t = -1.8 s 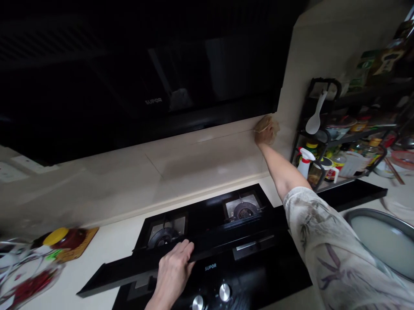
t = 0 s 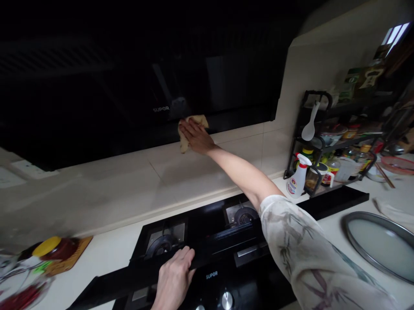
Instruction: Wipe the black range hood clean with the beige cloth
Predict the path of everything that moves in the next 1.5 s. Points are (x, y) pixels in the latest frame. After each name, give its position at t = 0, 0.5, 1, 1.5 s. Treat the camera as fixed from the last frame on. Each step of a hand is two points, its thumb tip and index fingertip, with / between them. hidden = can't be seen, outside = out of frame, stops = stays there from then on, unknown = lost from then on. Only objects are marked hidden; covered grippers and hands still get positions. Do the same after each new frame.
beige cloth: (192, 131) (257, 114) (196, 131) (212, 186)
long black grease tray: (225, 244) (218, 246) (210, 249) (182, 241)
right hand: (191, 141)/(181, 126) (254, 120)/(257, 106) (191, 143)/(185, 129) (210, 180)/(202, 179)

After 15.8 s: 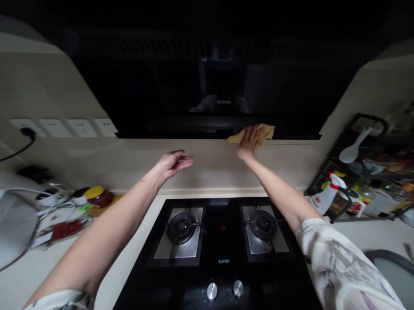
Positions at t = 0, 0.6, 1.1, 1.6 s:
beige cloth: (254, 134) (204, 136) (274, 147) (314, 225)
left hand: (183, 153)/(185, 150) (165, 181)/(165, 180) (201, 191)/(202, 190) (307, 235)/(301, 218)
right hand: (234, 138)/(243, 125) (200, 145)/(187, 138) (269, 153)/(267, 140) (315, 210)/(313, 207)

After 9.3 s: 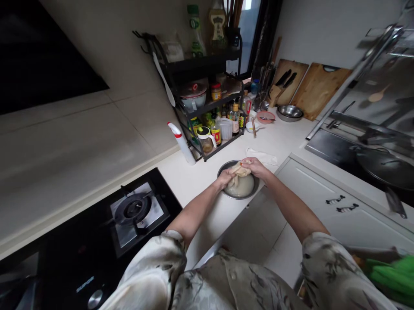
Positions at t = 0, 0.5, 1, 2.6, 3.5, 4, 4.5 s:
left hand: (241, 174)/(239, 172) (235, 166)/(238, 168) (234, 187)/(241, 169) (238, 180)/(246, 175) (243, 178)/(240, 176) (245, 180)/(241, 178) (247, 181)/(242, 182)
right hand: (237, 166)/(241, 165) (235, 169)/(231, 171) (234, 181)/(236, 177) (235, 183)/(239, 182) (237, 184)/(234, 178) (237, 180)/(236, 178) (237, 178)/(236, 174)

